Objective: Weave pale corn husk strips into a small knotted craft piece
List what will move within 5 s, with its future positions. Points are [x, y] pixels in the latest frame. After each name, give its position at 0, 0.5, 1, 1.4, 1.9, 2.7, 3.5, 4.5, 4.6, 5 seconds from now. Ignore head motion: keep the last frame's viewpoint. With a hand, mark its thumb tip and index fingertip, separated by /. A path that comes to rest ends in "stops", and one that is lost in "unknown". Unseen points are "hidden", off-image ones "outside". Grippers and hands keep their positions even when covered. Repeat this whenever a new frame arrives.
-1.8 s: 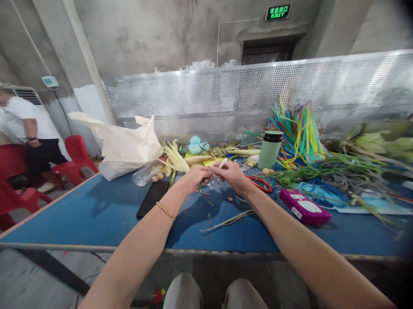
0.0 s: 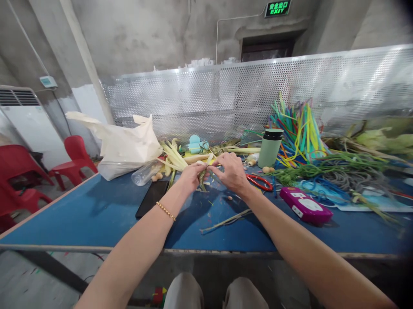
left hand: [211, 165]/[208, 166] [213, 168]/[210, 170] [213, 167]/[212, 169] [214, 167]/[211, 168] [215, 169]/[210, 174] [218, 170]/[211, 174] unknown
right hand: [211, 166]/[213, 166] [212, 168]/[213, 172] [212, 168]/[214, 173] [212, 168]/[214, 173] [212, 165]/[215, 170] [214, 166]/[216, 170] [209, 171]/[214, 179] [208, 173]/[212, 179] stops

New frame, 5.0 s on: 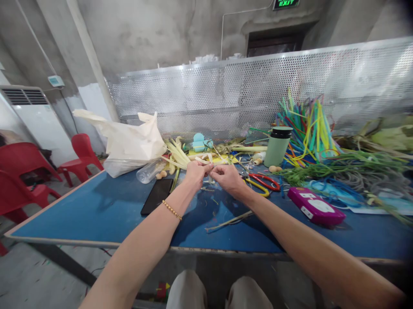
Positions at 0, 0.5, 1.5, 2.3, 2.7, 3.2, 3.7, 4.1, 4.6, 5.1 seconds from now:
knotted corn husk piece: [210, 166] [210, 165] [209, 165] [220, 169] stops
left hand: [221, 164]/[213, 167] [218, 164]/[211, 167] [219, 165]/[213, 167] [226, 168]/[216, 173] [229, 174]/[218, 179] [231, 175]/[221, 179] [226, 168]/[220, 174] [226, 169]/[219, 175] [225, 172]/[219, 179] [224, 172]/[220, 177]
right hand: [211, 173]/[214, 179] [210, 171]/[214, 179] [210, 170]/[217, 180] [218, 160]/[223, 169] [217, 163]/[223, 173] [219, 164]/[224, 173] [219, 159]/[221, 169] [217, 163]/[221, 169] [220, 165]/[223, 171] [220, 165]/[224, 172]

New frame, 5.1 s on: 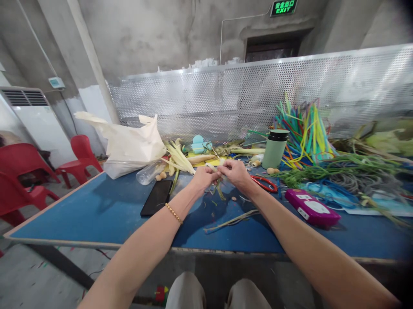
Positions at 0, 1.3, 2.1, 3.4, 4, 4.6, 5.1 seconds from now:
left hand: [223, 173]/[219, 179] [223, 173]/[219, 179] [224, 174]/[220, 178] [225, 175]/[220, 179] [221, 168]/[215, 172] [220, 171]/[215, 174] [219, 170]/[217, 171]

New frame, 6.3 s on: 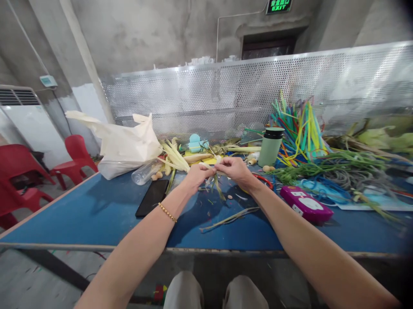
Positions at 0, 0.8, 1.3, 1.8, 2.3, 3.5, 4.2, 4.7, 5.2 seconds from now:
left hand: [220, 171]/[214, 176] [218, 174]/[212, 176] [218, 175]/[214, 177] [219, 175]/[217, 178] [223, 177]/[218, 180] [223, 172]/[219, 178] [222, 174]/[215, 179] [223, 177]/[216, 181] [223, 179]/[218, 182]
right hand: [214, 166]/[218, 171] [214, 168]/[216, 173] [214, 168]/[217, 174] [214, 168]/[219, 173] [217, 170]/[221, 176] [215, 167]/[221, 174] [218, 175]/[218, 178] [217, 176]/[222, 181] [218, 178]/[224, 181]

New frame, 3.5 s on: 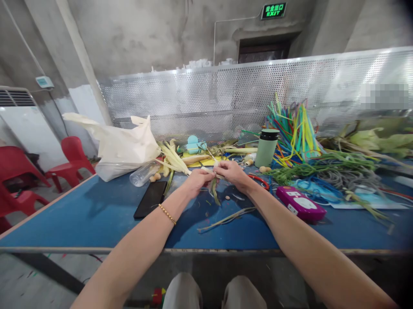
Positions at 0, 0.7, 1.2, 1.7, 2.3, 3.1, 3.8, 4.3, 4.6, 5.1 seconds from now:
right hand: [213, 168]/[219, 175] [216, 176]/[216, 179] [215, 177]/[220, 181] [216, 179]/[222, 182] [215, 175]/[222, 180] stops

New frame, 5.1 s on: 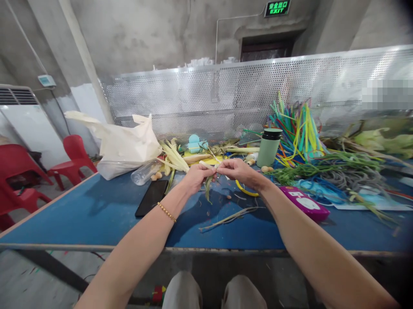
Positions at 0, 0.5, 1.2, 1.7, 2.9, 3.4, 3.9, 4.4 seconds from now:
left hand: [221, 171]/[217, 174] [221, 173]/[218, 175] [222, 178]/[217, 179] [221, 178]/[217, 180] [212, 165]/[207, 170] [214, 164]/[207, 169] [212, 164]/[206, 168] [214, 167]/[211, 170]
right hand: [216, 172]/[225, 176] [216, 165]/[224, 171] [211, 169]/[214, 172] [211, 169]/[215, 174] [209, 174]/[212, 179] [210, 172]/[214, 179] [214, 164]/[217, 170] [220, 165]/[219, 168]

